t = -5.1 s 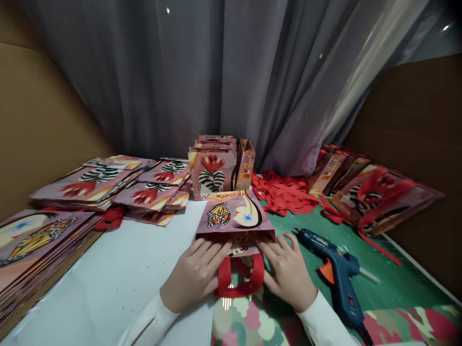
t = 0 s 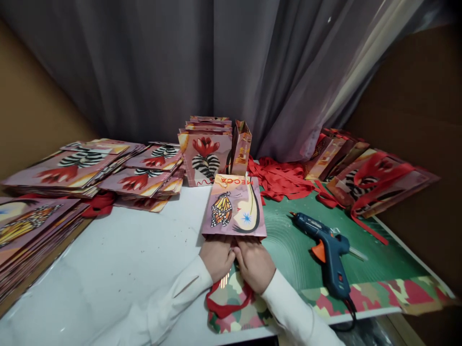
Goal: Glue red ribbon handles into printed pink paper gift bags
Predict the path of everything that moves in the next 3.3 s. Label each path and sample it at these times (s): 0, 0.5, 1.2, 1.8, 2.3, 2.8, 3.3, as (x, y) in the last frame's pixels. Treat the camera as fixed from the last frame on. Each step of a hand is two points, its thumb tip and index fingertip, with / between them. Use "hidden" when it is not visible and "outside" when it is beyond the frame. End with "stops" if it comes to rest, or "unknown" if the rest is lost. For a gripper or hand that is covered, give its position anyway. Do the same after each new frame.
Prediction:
left hand: (233, 248)/(236, 235) (227, 248)/(232, 242) (224, 245)/(230, 229) (228, 238)/(232, 219) (227, 239)/(233, 223) (223, 241)/(228, 229) (225, 243)/(229, 233)
right hand: (236, 248)/(234, 245) (236, 247)/(231, 240) (237, 247)/(232, 236) (235, 246)/(230, 233) (235, 246)/(230, 233) (236, 247)/(230, 234) (234, 247)/(232, 237)

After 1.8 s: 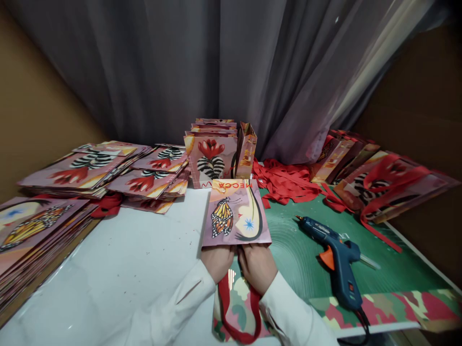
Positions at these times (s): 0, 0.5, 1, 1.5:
left hand: (232, 241)/(237, 222) (232, 242)/(238, 226) (227, 244)/(233, 232) (229, 246)/(234, 236)

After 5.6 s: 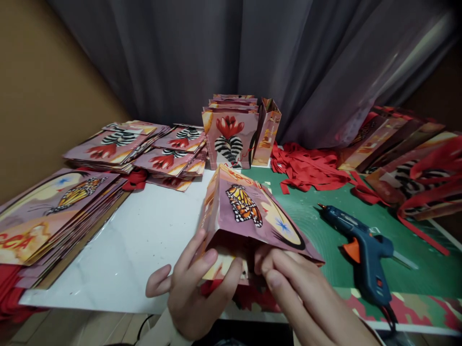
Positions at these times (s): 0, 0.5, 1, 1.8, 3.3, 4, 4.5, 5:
pink printed paper gift bag: (249, 219) (254, 229) (253, 215) (260, 210) (260, 204) (255, 199) (251, 201) (246, 202)
left hand: (220, 256)/(241, 264) (211, 262)/(229, 263) (224, 248)/(235, 244) (235, 252)/(250, 238) (217, 237)/(242, 233) (234, 277)/(240, 227) (226, 242)/(242, 227) (230, 244)/(256, 228)

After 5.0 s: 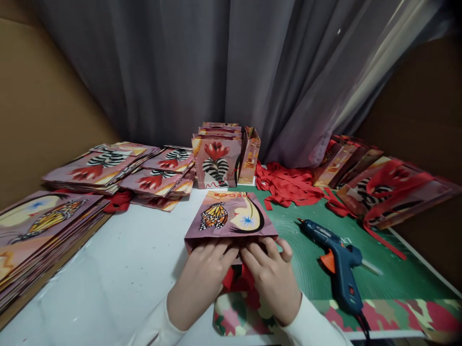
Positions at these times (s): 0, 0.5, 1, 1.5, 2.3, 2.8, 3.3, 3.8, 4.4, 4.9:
pink printed paper gift bag: (231, 220) (234, 223) (239, 222) (241, 225) (253, 231) (253, 226) (244, 212) (241, 212) stops
left hand: (215, 263)/(240, 245) (216, 258)/(230, 255) (217, 232)/(227, 222) (226, 201)/(218, 203) (236, 213)/(231, 216) (241, 239)/(237, 246) (232, 247)/(241, 241) (229, 244)/(237, 242) (225, 245)/(235, 241) (230, 247)/(236, 243)
right hand: (245, 255)/(240, 251) (257, 256)/(248, 251) (270, 233)/(258, 228) (289, 218)/(300, 188) (358, 191)/(331, 208) (285, 236)/(278, 241) (253, 247)/(245, 238) (248, 247)/(241, 239) (258, 246)/(249, 239) (254, 247)/(245, 240)

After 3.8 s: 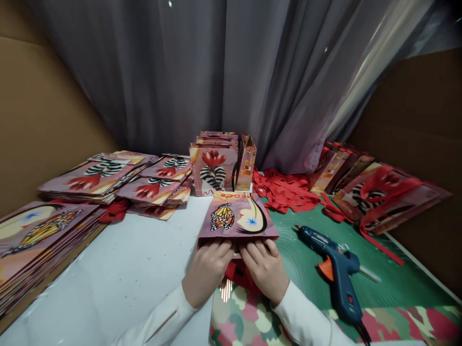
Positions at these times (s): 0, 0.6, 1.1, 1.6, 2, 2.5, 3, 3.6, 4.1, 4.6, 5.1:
pink printed paper gift bag: (238, 219) (237, 218) (237, 218) (235, 219) (247, 215) (237, 217) (233, 219) (235, 220) (236, 213) (234, 219) (247, 219)
left hand: (226, 253)/(234, 251) (222, 254)/(231, 249) (227, 256)/(232, 251) (237, 258)/(237, 250) (229, 260)/(235, 254) (228, 254)/(235, 245) (231, 256)/(235, 250) (214, 255)/(224, 252) (205, 252)/(218, 244) (213, 261)/(229, 254) (232, 304)/(245, 261)
right hand: (245, 256)/(238, 247) (255, 254)/(246, 247) (251, 255)/(242, 248) (244, 259)/(238, 252) (259, 249)/(249, 242) (246, 259)/(238, 248) (244, 257)/(238, 250) (260, 251)/(251, 246) (264, 247)/(249, 234) (259, 256)/(245, 247) (275, 255)/(276, 231)

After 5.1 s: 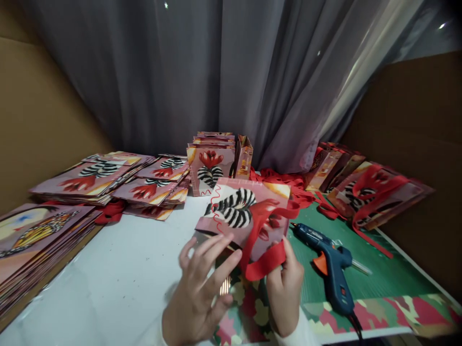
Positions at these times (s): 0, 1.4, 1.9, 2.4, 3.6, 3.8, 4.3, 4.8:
pink printed paper gift bag: (244, 217) (203, 230) (205, 221) (207, 212) (210, 212) stops
red ribbon strip: hidden (282, 250) (266, 313) (242, 307) stops
left hand: (230, 297)/(242, 257) (201, 291)/(217, 268) unknown
right hand: (271, 251)/(272, 228) (283, 183)/(273, 187) (224, 272)/(229, 283) (218, 254)/(218, 265) (219, 251)/(221, 254) (220, 248)/(222, 254) (221, 248)/(223, 253) (221, 250)/(221, 257)

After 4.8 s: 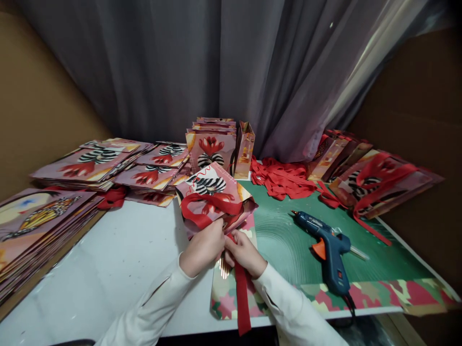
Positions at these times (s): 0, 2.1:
red ribbon strip: (241, 284) (254, 265)
left hand: (218, 234)/(222, 233) (231, 232)/(230, 231)
right hand: (221, 234)/(221, 242) (242, 223)/(246, 236)

